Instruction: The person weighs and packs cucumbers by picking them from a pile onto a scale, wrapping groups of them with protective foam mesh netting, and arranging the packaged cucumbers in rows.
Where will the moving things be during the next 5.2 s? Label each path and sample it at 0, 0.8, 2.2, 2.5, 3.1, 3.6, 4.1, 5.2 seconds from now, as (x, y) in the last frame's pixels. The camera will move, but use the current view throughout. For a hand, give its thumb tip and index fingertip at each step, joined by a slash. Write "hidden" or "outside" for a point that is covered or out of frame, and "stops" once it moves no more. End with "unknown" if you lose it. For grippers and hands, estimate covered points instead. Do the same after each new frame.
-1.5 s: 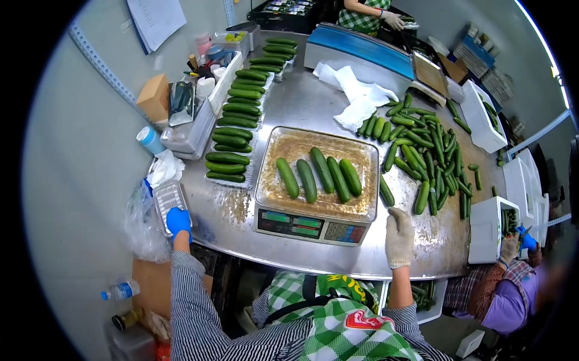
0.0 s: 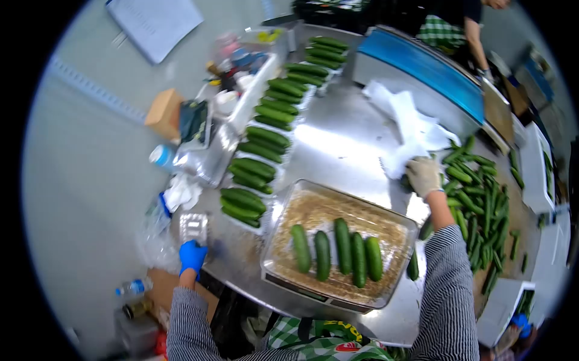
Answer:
clear plastic tray: (194, 231) (201, 267) outside outside outside outside (243, 333) (301, 296)
white foam mesh sheet: (401, 157) (413, 172) (369, 330) (365, 331) (326, 360) (291, 328) (267, 307) (304, 262)
medium green cucumber: (300, 247) (300, 247) (300, 247) (300, 247) (300, 247) (300, 247) (300, 247) (372, 251)
dark green cucumber: (322, 255) (322, 255) (322, 255) (322, 255) (322, 255) (322, 255) (322, 247) (391, 239)
left hand: (204, 248)/(199, 248) (204, 276)/(208, 273) (339, 347)/(346, 345) (328, 341)/(345, 335) outside/(308, 355) (271, 347)/(268, 337) (249, 327)/(240, 319) (277, 273)/(287, 265)
right hand: (410, 170)/(411, 169) (417, 186)/(418, 177) (362, 356)/(367, 347) (358, 357)/(359, 349) outside/(335, 360) (357, 283)/(377, 263) (290, 275)/(311, 255) (368, 272)/(385, 237)

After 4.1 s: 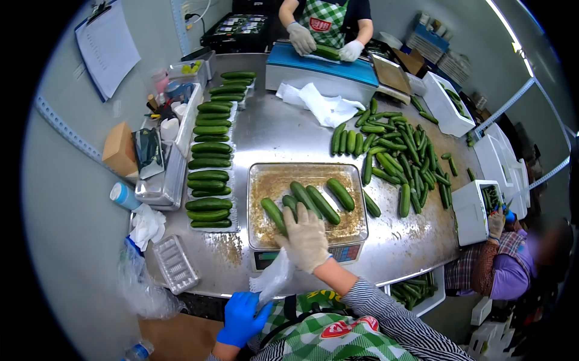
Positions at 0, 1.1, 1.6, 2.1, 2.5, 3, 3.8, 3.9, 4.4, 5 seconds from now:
clear plastic tray: (273, 278) (285, 230) (291, 227) (292, 223) stops
white foam mesh sheet: (275, 274) (284, 224) (289, 223) (282, 210) (285, 213) (287, 215) (291, 217) stops
medium green cucumber: (274, 216) (332, 194) (338, 193) (300, 227) stops
dark green cucumber: (292, 208) (342, 183) (342, 178) (302, 205) (299, 204) (299, 204) (300, 206) (300, 205) (301, 205) (295, 209)
plump light green cucumber: (340, 194) hidden hidden (296, 215) (295, 216) (296, 215) (297, 218) stops
left hand: (269, 306)/(258, 301) (267, 242)/(273, 230) (274, 238)/(281, 226) (286, 241)/(287, 233) (287, 244)/(275, 223) (281, 231)/(277, 213) (280, 231)/(276, 220) (280, 231)/(276, 220) (271, 215)/(274, 201) (280, 197)/(283, 193)
right hand: (280, 234)/(289, 208) (338, 207)/(336, 177) (348, 205)/(338, 170) (305, 239)/(298, 205) (300, 240)/(310, 200) (316, 219)/(312, 199) (312, 216)/(311, 199) (306, 209)/(307, 198) (316, 211)/(315, 200) (309, 214)/(308, 203)

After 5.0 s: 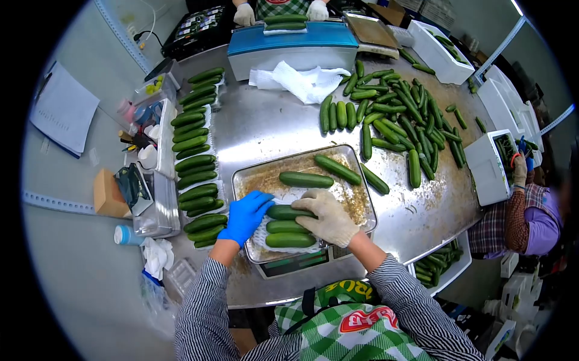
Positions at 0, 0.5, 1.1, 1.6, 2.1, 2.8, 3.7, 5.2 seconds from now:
clear plastic tray: (289, 228) (288, 226) (291, 226) (284, 229) (287, 230) (282, 230) (286, 229) (215, 262)
white foam mesh sheet: (286, 227) (287, 226) (294, 223) (283, 227) (285, 226) (280, 228) (284, 232) (216, 264)
medium green cucumber: (290, 240) (290, 239) (287, 240) (287, 240) (287, 240) (287, 240) (292, 240) (220, 271)
long dark cucumber: (306, 180) (306, 180) (312, 180) (290, 233) (285, 232) (283, 233) (286, 231) (214, 264)
long green cucumber: (337, 170) (337, 170) (337, 170) (337, 170) (303, 191) (281, 220) (285, 216) (209, 254)
left hand: (269, 204)/(271, 198) (282, 227)/(266, 199) (275, 214)/(281, 200) (248, 222)/(250, 211) (266, 243)/(251, 219) (214, 241)/(210, 228) (274, 225)/(260, 208) (195, 262)/(193, 256)
right hand: (301, 220)/(298, 207) (295, 231)/(301, 196) (321, 188)/(313, 170) (314, 222)/(315, 210) (323, 203)/(316, 187) (367, 202)/(361, 192) (302, 221)/(314, 203) (214, 251)/(234, 234)

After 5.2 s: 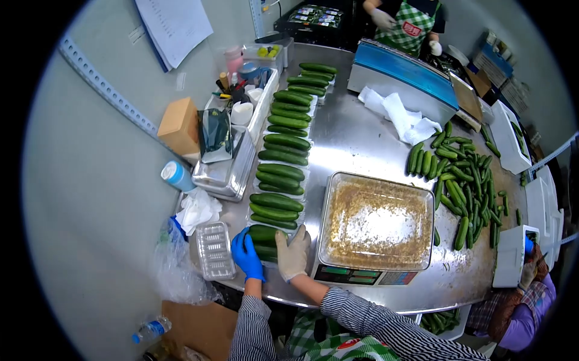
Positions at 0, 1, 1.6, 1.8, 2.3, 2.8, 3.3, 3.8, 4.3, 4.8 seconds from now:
clear plastic tray: (268, 245) (269, 225) (274, 201) (277, 192) (281, 173) stops
white foam mesh sheet: (268, 247) (269, 227) (274, 204) (277, 194) (281, 175) stops
medium green cucumber: (266, 255) (268, 237) (272, 213) (276, 204) (281, 185) (285, 181) stops
long dark cucumber: (266, 246) (267, 222) (273, 197) (276, 188) (281, 169) stops
long green cucumber: (266, 235) (268, 213) (274, 190) (278, 180) (282, 162) stops
slender green cucumber: (436, 236) (436, 236) (436, 236) (436, 236) (436, 236) (436, 236) (436, 236) (435, 228) (442, 194) (405, 215)
left hand: (247, 237)/(247, 229) (252, 215)/(249, 208) (259, 189)/(255, 182) (261, 180)/(258, 174) (267, 161)/(264, 156) (266, 156)/(262, 152) (229, 220)/(216, 216) (216, 237)/(211, 236) (230, 232)/(224, 230) (431, 208)/(428, 211)
right hand: (280, 235)/(305, 227) (289, 213)/(307, 206) (296, 186)/(310, 185) (299, 176)/(310, 175) (304, 157)/(313, 158) (314, 143)/(318, 151) (435, 238)/(446, 220) (437, 239)/(444, 231) (443, 204)/(448, 203) (447, 205)/(446, 202)

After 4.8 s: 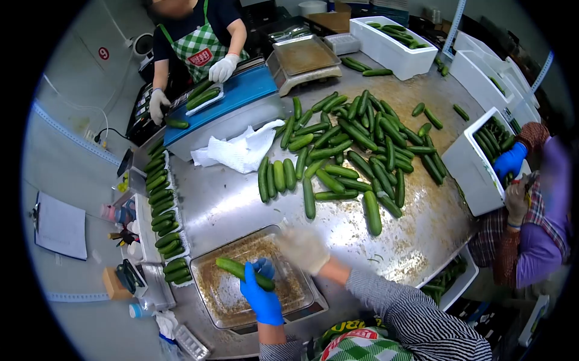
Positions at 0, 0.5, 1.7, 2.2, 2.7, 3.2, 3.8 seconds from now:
slender green cucumber: (245, 273) (250, 286) (237, 268) (239, 266) (238, 277) stops
short green cucumber: (289, 174) (289, 173) (260, 256) (263, 263) stops
tapered light green cucumber: (330, 181) (330, 181) (250, 262) (253, 266) (249, 272) stops
light green cucumber: (341, 171) (341, 171) (341, 171) (337, 166) (304, 254) (279, 273) (276, 274)
dark green cucumber: (355, 184) (355, 184) (355, 184) (355, 184) (355, 184) (342, 185) (284, 262)
left hand: (246, 266)/(257, 263) (254, 275)/(258, 275) (268, 257)/(232, 249) (272, 257)/(249, 244) (297, 265)/(318, 273) (280, 283)/(273, 290) (272, 294)/(267, 298)
right hand: (278, 242)/(279, 236) (290, 181)/(287, 169) (288, 253)/(288, 246) (341, 174)/(347, 176) (312, 255)/(299, 236) (337, 184)/(341, 178) (287, 271)/(288, 248)

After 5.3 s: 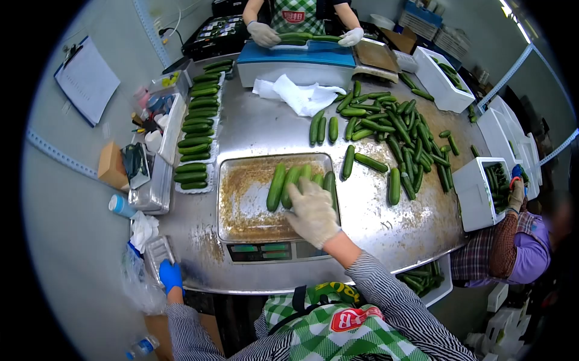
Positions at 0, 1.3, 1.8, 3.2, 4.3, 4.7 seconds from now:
short green cucumber: (305, 179) (302, 175) (360, 177) (349, 213) stops
long slim cucumber: (371, 162) (371, 162) (371, 162) (364, 167) (298, 178) (298, 178)
clear plastic tray: (161, 258) (161, 257) (160, 257) (167, 260) (151, 223) (185, 258)
left hand: (175, 263)/(170, 264) (169, 263)/(163, 262) (167, 260)/(163, 260) (171, 267)/(171, 269) (150, 247)/(155, 255) (173, 263)/(181, 270)
right hand: (290, 212)/(293, 189) (306, 192)/(305, 177) (371, 186)/(371, 175) (368, 155)/(356, 166) (379, 207)/(372, 205) (341, 216)/(341, 203)

